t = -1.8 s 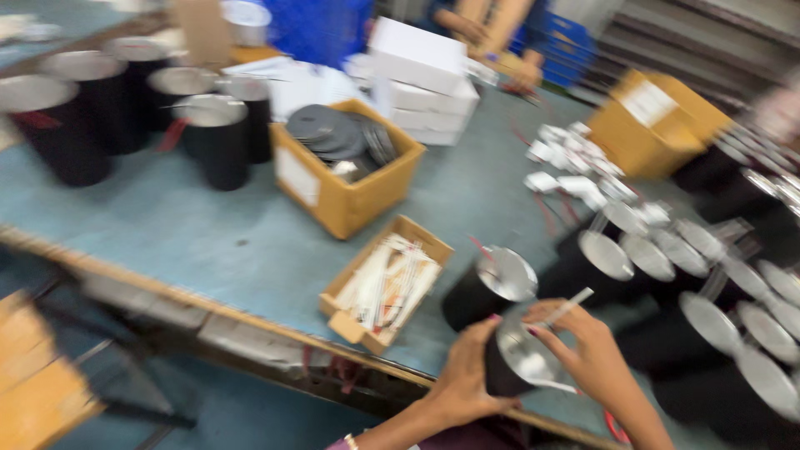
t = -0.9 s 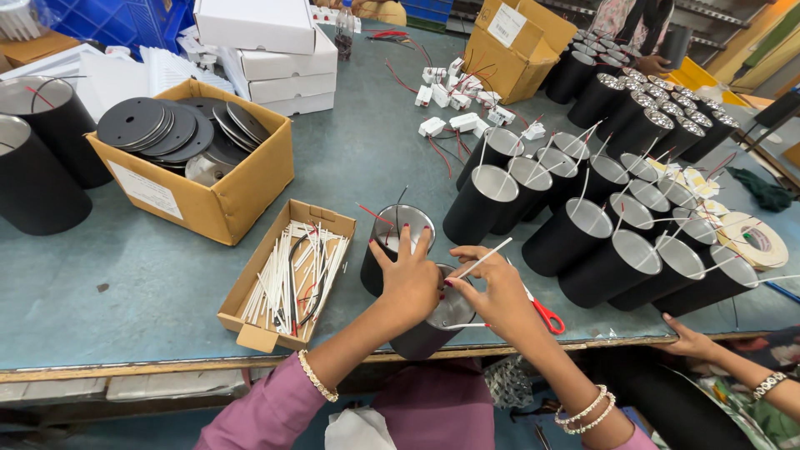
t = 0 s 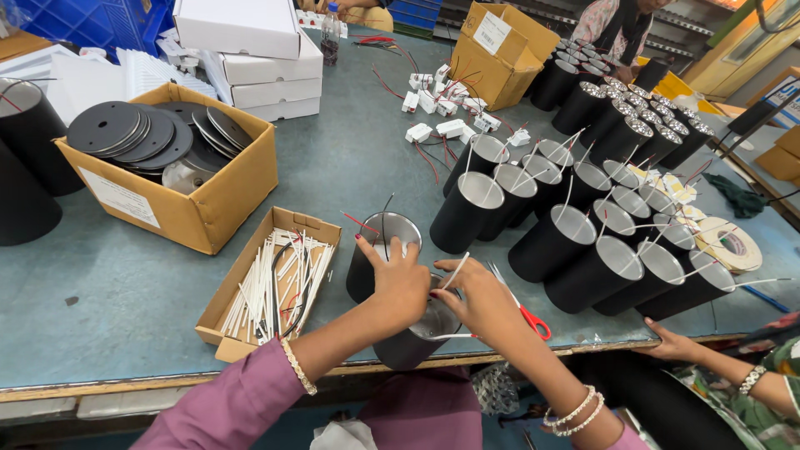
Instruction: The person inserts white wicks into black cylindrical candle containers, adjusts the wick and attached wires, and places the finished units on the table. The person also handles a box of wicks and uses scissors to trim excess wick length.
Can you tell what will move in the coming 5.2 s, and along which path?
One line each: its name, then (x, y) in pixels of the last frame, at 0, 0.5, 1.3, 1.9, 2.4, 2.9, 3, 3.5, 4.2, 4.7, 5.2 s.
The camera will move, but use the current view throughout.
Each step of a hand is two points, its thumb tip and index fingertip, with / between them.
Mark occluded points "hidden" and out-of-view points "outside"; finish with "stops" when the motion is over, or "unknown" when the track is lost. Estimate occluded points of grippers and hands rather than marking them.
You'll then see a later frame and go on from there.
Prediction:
black cylindrical container: (419, 331) (419, 330) (410, 333) (407, 330) (410, 325) (411, 325) (411, 325) (426, 315) (430, 314) (432, 316) (605, 333)
thin white wick tube: (455, 273) (455, 275) (437, 275) (432, 278) (434, 277) (433, 278) (433, 275) (432, 279) (443, 270) (440, 262) (672, 303)
left hand: (416, 297)/(412, 285) (420, 292)/(415, 286) (416, 296)/(413, 284) (421, 294)/(419, 283) (426, 295)/(426, 274) (427, 281)/(426, 274) (429, 278)/(425, 275) (435, 283)/(430, 275) (385, 300)/(388, 278) (357, 318)/(366, 310) (490, 336)/(491, 306)
right hand: (436, 295)/(443, 289) (438, 294)/(439, 289) (427, 297)/(420, 263) (432, 301)/(430, 281) (429, 302)/(415, 286) (426, 300)/(413, 276) (427, 298)/(421, 281) (436, 277)/(431, 266) (453, 336)/(491, 266) (404, 357)/(450, 309) (550, 349)/(612, 343)

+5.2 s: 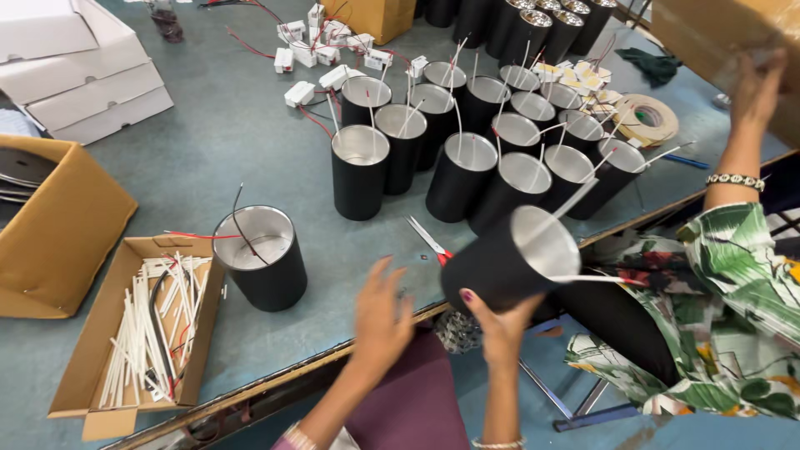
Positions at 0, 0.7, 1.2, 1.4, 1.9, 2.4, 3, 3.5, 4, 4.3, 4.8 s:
black cylindrical container: (510, 260) (488, 250) (425, 208) (401, 209) stops
black cylindrical container: (260, 256) (260, 256) (260, 256) (260, 256) (255, 277) (252, 319) (167, 361) stops
red-handled scissors: (441, 252) (374, 282) (342, 285) (300, 307) stops
thin white wick tube: (562, 209) (511, 203) (441, 166) (411, 165) stops
thin white wick tube: hidden hidden hidden hidden hidden (154, 266) (252, 376) (189, 333) (174, 342) (187, 282) (237, 194)
thin white wick tube: hidden hidden hidden hidden hidden (167, 264) (183, 388) (168, 335) (106, 338) (210, 301) (220, 286)
left hand: (407, 301)/(398, 270) (398, 320)/(392, 298) (355, 335)/(357, 318) (261, 359)/(249, 342) (185, 300)/(163, 307) (171, 289)/(164, 301) (176, 392)/(201, 379) (191, 349)/(207, 331) (141, 337)/(116, 315) (233, 307)/(233, 296) (227, 287)/(227, 260)
right hand: (466, 293)/(526, 263) (457, 283)/(510, 247) (401, 237)/(446, 213) (398, 242)/(423, 219) (237, 314)/(286, 255) (289, 346)/(309, 274) (241, 397)/(246, 394) (199, 339)/(197, 326) (211, 339)/(205, 327) (211, 302)/(201, 286) (210, 234)/(206, 224)

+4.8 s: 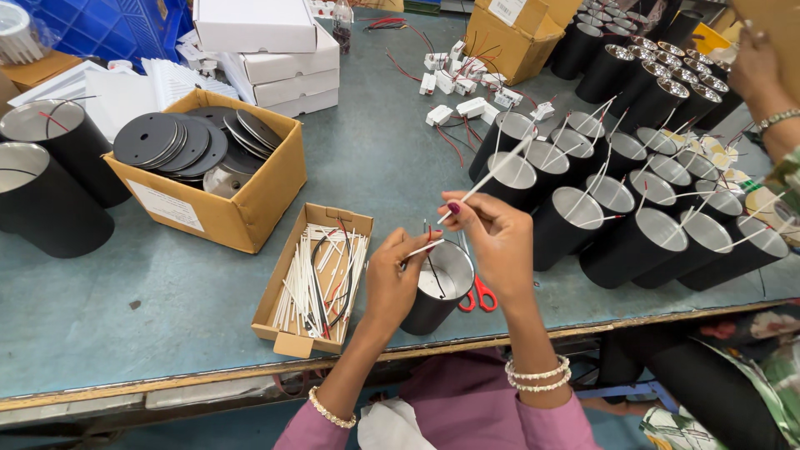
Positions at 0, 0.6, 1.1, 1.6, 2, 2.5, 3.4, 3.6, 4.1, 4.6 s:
thin white wick tube: (485, 179) (470, 176) (462, 180) (453, 227) (470, 219) (450, 243) (460, 256) (451, 253) (455, 247) (416, 241)
thin white wick tube: (424, 247) (423, 248) (425, 251) (418, 249) (420, 251) (433, 259) (364, 306) (366, 308) (364, 303) (404, 255)
left hand: (429, 250)/(436, 228) (425, 251)/(435, 232) (426, 254)/(435, 237) (425, 255)/(426, 237) (426, 264)/(424, 256) (421, 273)/(422, 259) (427, 284)/(420, 281) (429, 279)/(421, 284) (425, 279)/(420, 282) (402, 268)/(413, 261)
right hand: (456, 204)/(446, 196) (447, 205)/(442, 197) (447, 208)/(440, 203) (446, 237)/(435, 228) (450, 240)/(441, 232) (440, 257)/(435, 248) (437, 266)/(431, 259) (436, 262)/(429, 256) (440, 263)/(436, 258) (422, 270)/(420, 267)

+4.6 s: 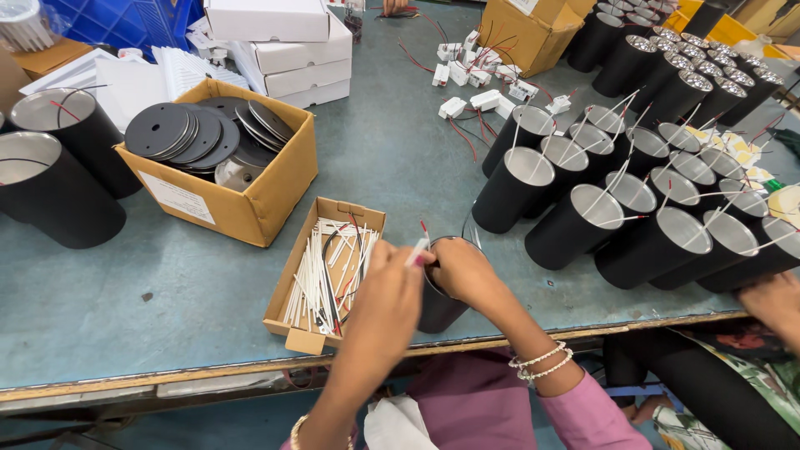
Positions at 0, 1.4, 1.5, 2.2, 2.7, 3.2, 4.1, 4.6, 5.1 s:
thin white wick tube: (426, 238) (433, 220) stops
thin white wick tube: (416, 252) (365, 260) (365, 259) (357, 260) (403, 245) (548, 217) (498, 238) (469, 258) (490, 260)
left hand: (415, 266)/(425, 259) (388, 258)/(392, 248) (389, 258)/(391, 247) (389, 262)/(389, 252) (442, 269)/(429, 238) (463, 284)/(458, 270) (457, 295)/(457, 285) (454, 285)/(451, 273) (470, 299)/(468, 286)
right hand: (433, 267)/(430, 264) (452, 275)/(444, 265) (451, 276)/(443, 266) (446, 278)/(438, 271) (449, 278)/(445, 262) (501, 253)/(505, 240) (484, 265)/(486, 257) (470, 288)/(472, 281) (480, 270)/(478, 268)

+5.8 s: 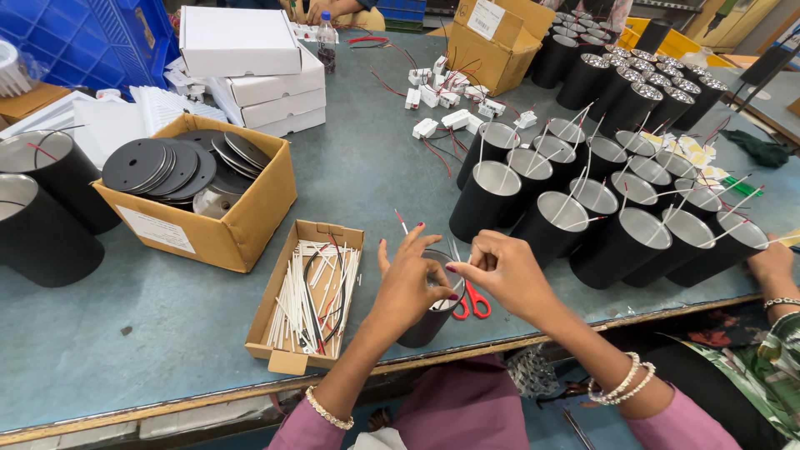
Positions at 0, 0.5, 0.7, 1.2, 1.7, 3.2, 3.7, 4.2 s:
black cylindrical container: (428, 300) (428, 300) (428, 300) (428, 300) (428, 297) (737, 300) (763, 265) (733, 243)
left hand: (455, 301)/(444, 295) (452, 293)/(449, 284) (457, 282)/(455, 278) (454, 284)/(455, 282) (432, 293)/(437, 273) unknown
right hand: (454, 269)/(480, 271) (469, 261)/(464, 253) (475, 265)/(469, 261) (477, 270)/(480, 265) (485, 268)/(482, 239) (684, 311)/(751, 308) (712, 280)/(776, 274) (692, 267)/(740, 256)

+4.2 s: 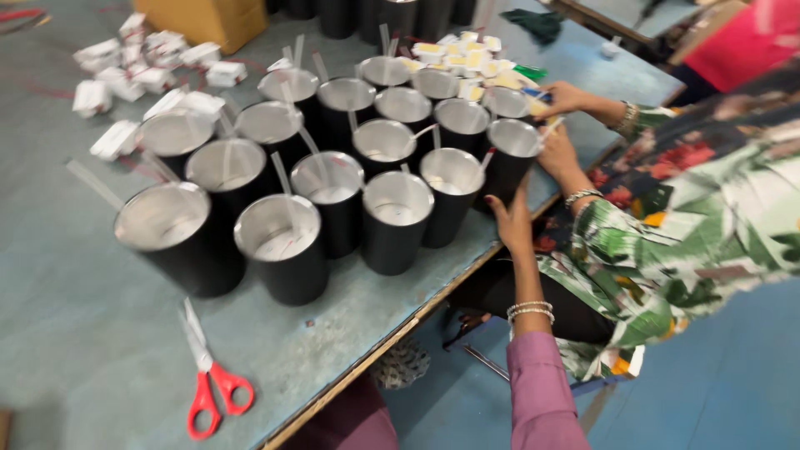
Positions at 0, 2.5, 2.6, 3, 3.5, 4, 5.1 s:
black cylindrical container: (506, 162) (278, 294) stops
red-handled scissors: (210, 373) (219, 342) (236, 336) (326, 285) stops
black cylindrical container: hidden hidden outside (165, 374) (194, 337) (223, 350) (264, 332)
black cylindrical container: hidden hidden outside (111, 415) (143, 366) (139, 361) (153, 363)
right hand: (488, 196)/(524, 168) (223, 417)/(213, 383) (229, 386)/(226, 354) (324, 306)/(326, 297) (275, 340)/(284, 299) (223, 398)/(261, 323) (297, 333)/(289, 313)

